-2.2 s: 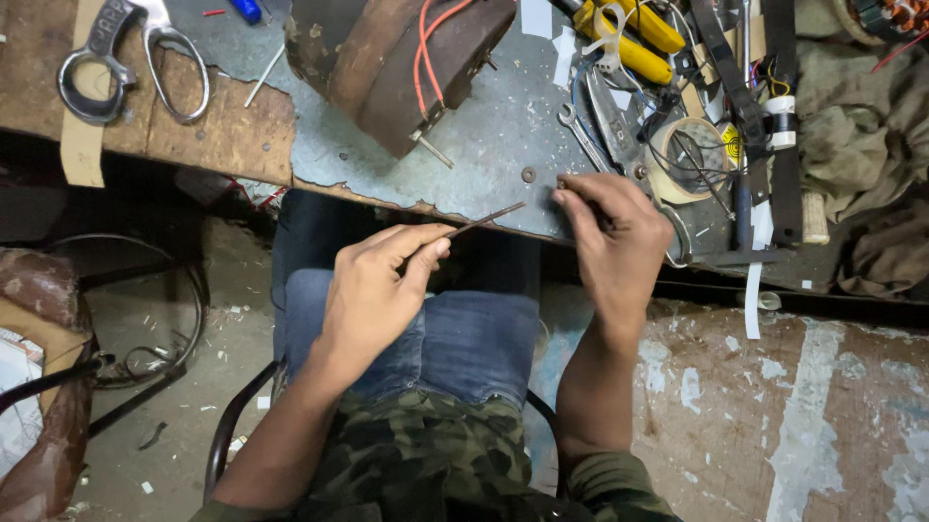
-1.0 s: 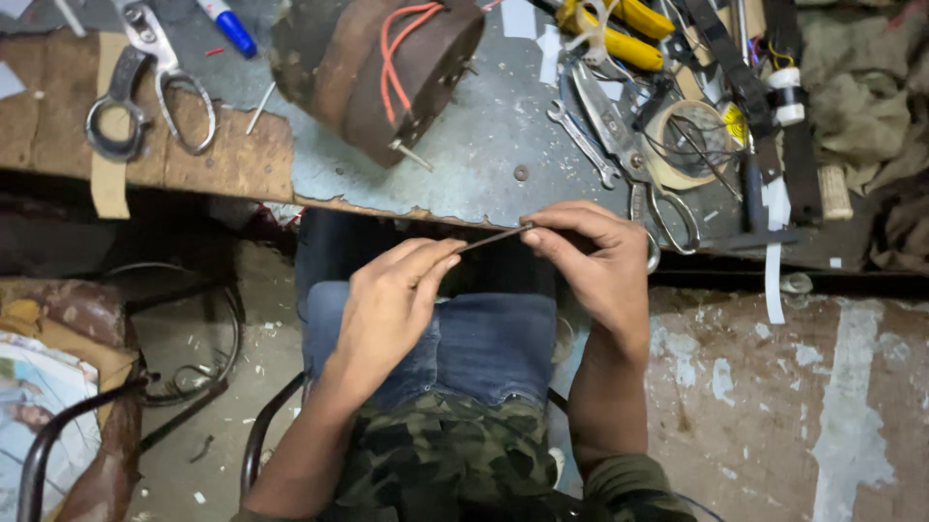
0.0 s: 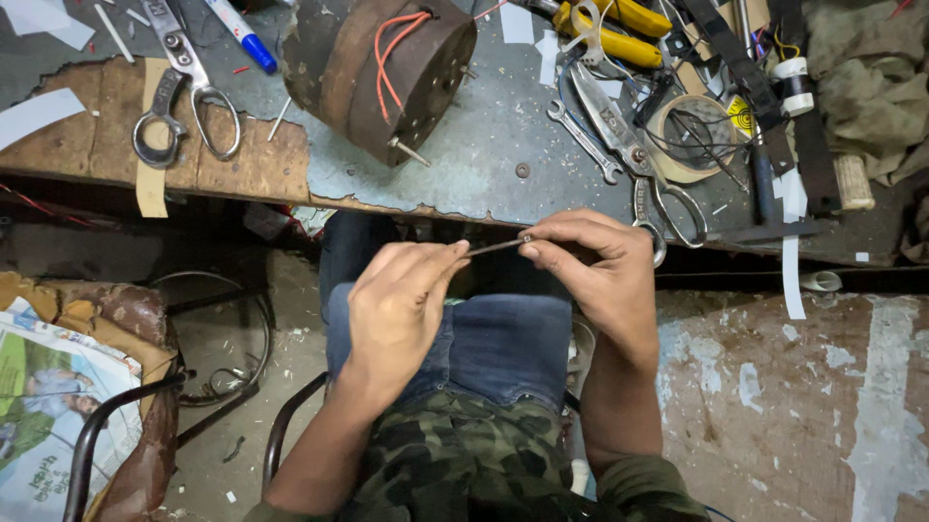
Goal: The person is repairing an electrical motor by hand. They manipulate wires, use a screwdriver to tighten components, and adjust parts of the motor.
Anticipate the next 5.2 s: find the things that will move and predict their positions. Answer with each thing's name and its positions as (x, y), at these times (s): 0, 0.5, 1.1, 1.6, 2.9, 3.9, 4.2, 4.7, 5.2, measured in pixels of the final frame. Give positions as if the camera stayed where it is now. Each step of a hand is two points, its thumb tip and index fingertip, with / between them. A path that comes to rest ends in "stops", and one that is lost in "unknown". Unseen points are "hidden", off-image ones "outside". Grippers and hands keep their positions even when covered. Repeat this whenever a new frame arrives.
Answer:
long thin metal bolt: (476, 251) (480, 248) (483, 252) (486, 245) (482, 248) (455, 232) (451, 233) (473, 241) (485, 255)
small hex nut: (525, 239) (525, 242) (527, 243) (533, 239) (525, 240) (485, 214) (484, 213) (506, 230) hidden
left hand: (459, 263)/(462, 239) (462, 265)/(462, 238) (466, 265)/(471, 240) (468, 261)/(471, 231) (471, 254)/(472, 235) (449, 243)/(445, 228) (447, 245)/(445, 229) (459, 255)/(459, 237) (465, 274)/(465, 250)
right hand: (529, 247)/(532, 231) (527, 251)/(530, 235) (529, 252)/(532, 235) (535, 246)/(538, 229) (524, 248)/(526, 230) (541, 172)/(548, 127) (539, 178)/(548, 134) (547, 223)/(539, 196) (520, 251)/(516, 229)

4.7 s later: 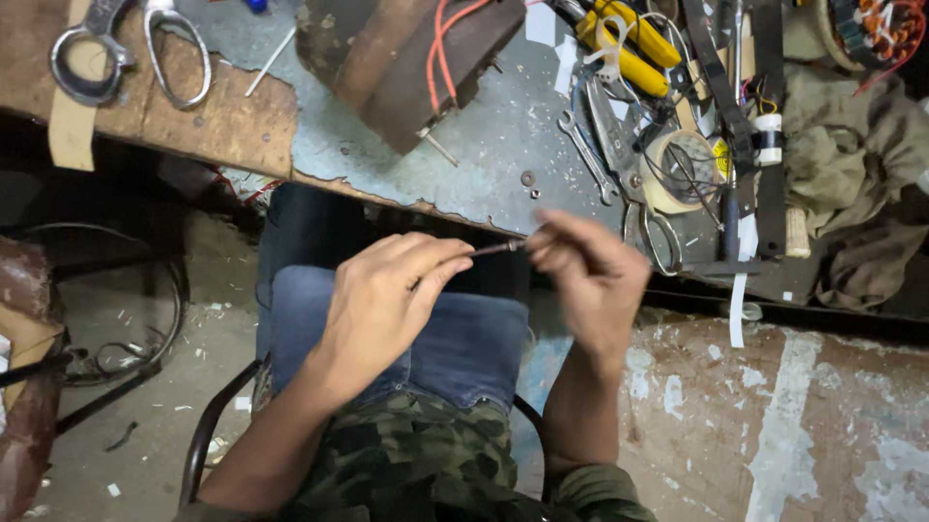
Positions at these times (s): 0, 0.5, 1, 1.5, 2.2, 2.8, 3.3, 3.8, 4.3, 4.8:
long thin metal bolt: (476, 252) (482, 266) (484, 265) (473, 252) (481, 271) (483, 268) (489, 263) (461, 256) (445, 243) (451, 243)
small metal washer: (527, 178) (527, 178) (527, 178) (527, 178) (527, 178) (527, 178) (527, 178) (527, 178) (513, 184) (481, 233)
left hand: (460, 265)/(461, 246) (462, 284)/(462, 258) (472, 279)/(469, 265) (466, 268)/(466, 241) (467, 283)/(462, 267) (466, 275)/(461, 267) (464, 269)/(470, 272) (454, 262)/(456, 243) (439, 252)/(441, 236) (442, 250)/(447, 236)
right hand: (544, 240)/(541, 212) (515, 265)/(516, 243) (519, 268)/(524, 252) (528, 246)/(530, 227) (526, 275)/(525, 259) (530, 268)/(532, 254) (536, 262)/(538, 246) (562, 193)/(570, 172) (514, 200)/(522, 182) (507, 229)/(517, 198)

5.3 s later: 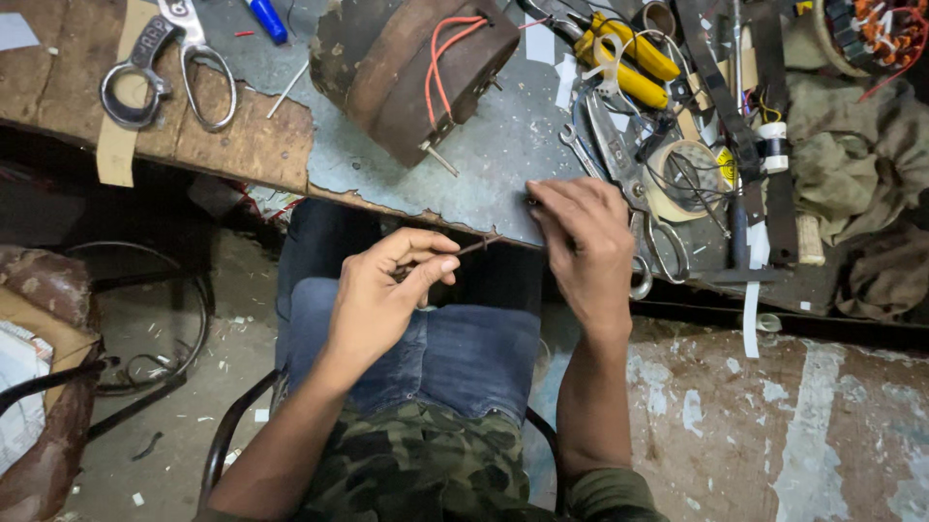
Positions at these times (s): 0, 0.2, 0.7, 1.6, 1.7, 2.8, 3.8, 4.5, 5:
long thin metal bolt: (454, 255) (456, 257) (466, 260) (467, 261) (468, 260) (481, 263) (466, 287) (475, 289) (489, 289)
small metal washer: (486, 242) (487, 244) (494, 250) (498, 249) (499, 249) (500, 259) hidden hidden (499, 290)
small hex nut: (531, 202) (530, 209) (518, 243) hidden hidden hidden hidden hidden hidden
left hand: (449, 262)/(454, 248) (452, 262)/(456, 249) (457, 267)/(462, 253) (459, 266)/(464, 252) (459, 266)/(464, 252) (465, 272)/(464, 255) (443, 288)/(451, 270) (449, 292)/(460, 272) (465, 295)/(476, 276)
right hand: (535, 209)/(537, 185) (534, 220)/(549, 185) (526, 244)/(550, 200) (568, 212)/(561, 187) (564, 213)/(555, 189) (525, 244)/(522, 240) (480, 280)/(514, 288) (495, 285)/(517, 290) (511, 278)/(531, 292)

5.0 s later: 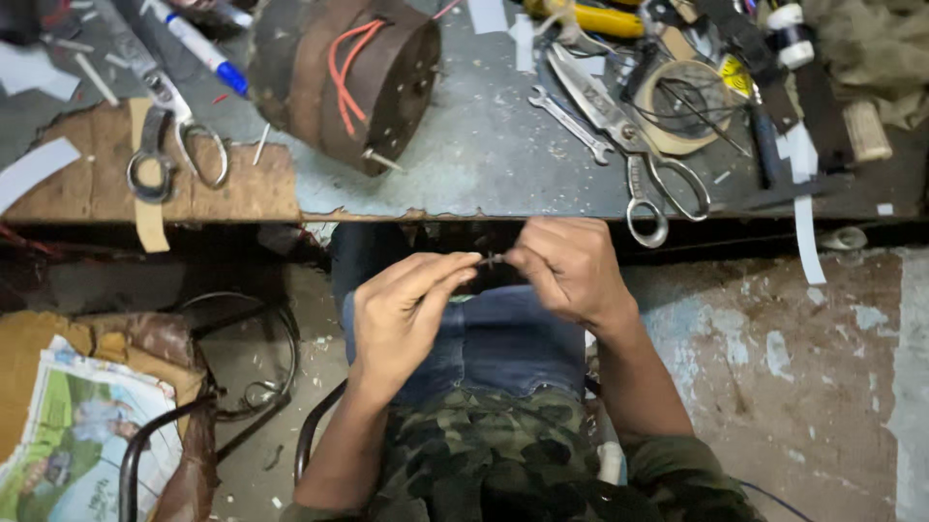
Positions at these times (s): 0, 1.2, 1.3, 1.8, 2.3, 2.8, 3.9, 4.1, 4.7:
long thin metal bolt: (485, 261) hidden hidden (324, 219) hidden hidden hidden hidden hidden
brown electric motor with red wires: (345, 78) (345, 78) (345, 78) (345, 78) (345, 78) (331, 69) (340, 75) (348, 58) (344, 51)
T-handle socket wrench: (750, 99) (750, 99) (750, 99) (750, 99) (752, 82) (836, 94) outside outside (646, 261)
left hand: (460, 272)/(465, 251) (411, 250)/(386, 222) (404, 248)/(376, 221) (386, 207)/(233, 159) (399, 170)/(231, 101) (403, 161)/(230, 98) (415, 149)/(246, 90) (410, 135)/(251, 55) (407, 129)/(252, 44)
right hand: (506, 245)/(532, 255) (761, 93)/(777, 89) (721, 108)/(738, 94) (772, 184)/(778, 162) (760, 171)/(788, 138) outside/(857, 97) outside (914, 386)/(878, 341) (751, 316)/(721, 360)

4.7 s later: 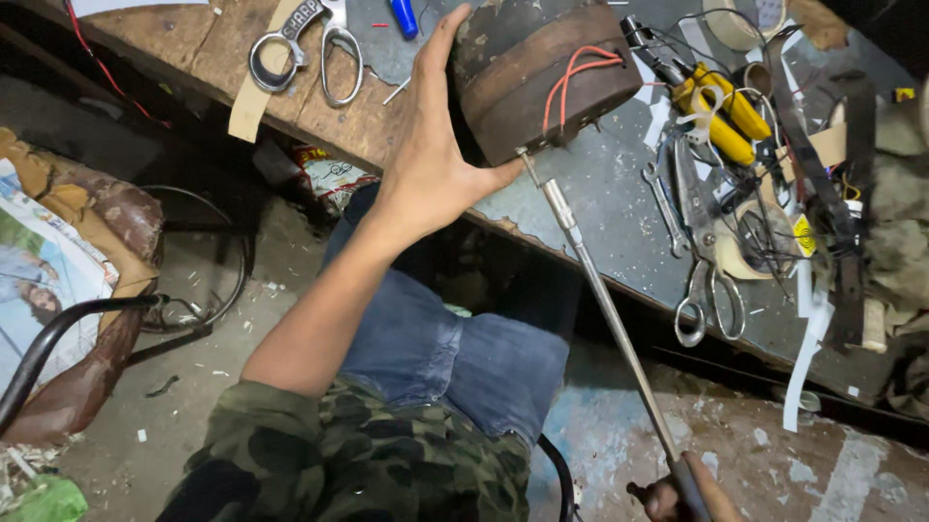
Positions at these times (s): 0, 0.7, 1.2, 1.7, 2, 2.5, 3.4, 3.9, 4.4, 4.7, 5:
T-handle socket wrench: (631, 360) (618, 347) (616, 327) (623, 331) (618, 333) (609, 328) (596, 329) (853, 313) (851, 232) (824, 224) (834, 212)
left hand: (526, 160)/(451, 19) (528, 165)/(452, 23) (525, 166)/(459, 21) (530, 164)/(461, 15) (530, 165)/(461, 17) (531, 162)/(458, 19) (523, 168)/(451, 23) (520, 175)/(447, 19) (513, 176)/(449, 14) (512, 175)/(445, 19) (484, 174)/(439, 26)
right hand: (703, 448)/(662, 477) (693, 458)/(660, 474) (700, 476)/(679, 424) (666, 460)/(664, 434) (680, 482)/(680, 430) (666, 477)/(662, 435) (648, 464)/(643, 433) (801, 415)/(837, 395) (824, 348)/(867, 295) (827, 335)/(840, 257) (688, 264)/(691, 244)

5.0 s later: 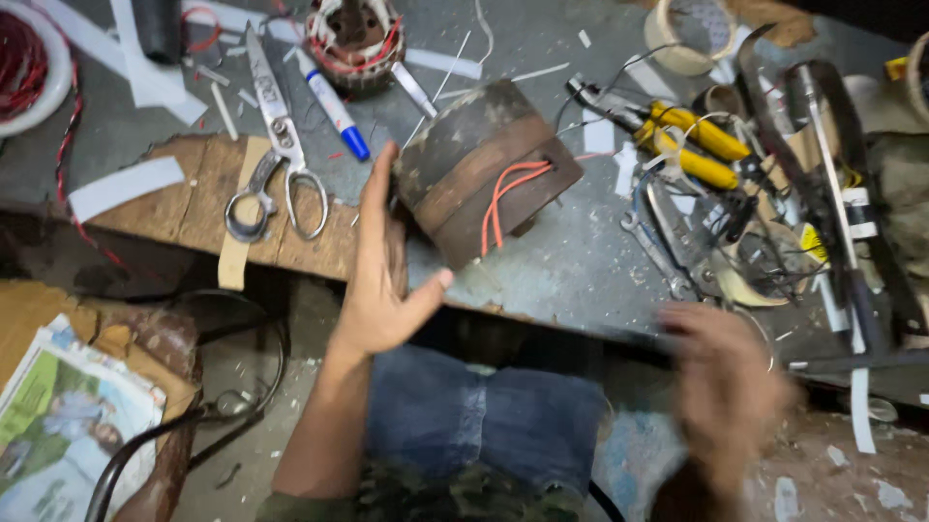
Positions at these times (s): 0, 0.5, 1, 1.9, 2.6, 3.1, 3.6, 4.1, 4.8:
brown electric motor with red wires: (486, 174) (488, 174) (488, 179) (489, 179) (473, 183) (468, 184) (469, 181) (469, 183) (446, 178)
left hand: (459, 276)/(383, 156) (405, 232)/(394, 175) (399, 224)/(400, 197) (382, 237)/(380, 166) (354, 245)/(357, 196) (357, 224)/(351, 209) (361, 222)/(354, 200) (357, 225)/(351, 204) (355, 229)/(352, 208)
right hand: (690, 324)/(687, 305) (505, 254)/(511, 259) (528, 264)/(534, 252) (499, 284)/(578, 210) (473, 280)/(545, 223) (506, 267)/(525, 253) (511, 262)/(525, 255) (503, 275)/(530, 260) (513, 285)/(548, 260)

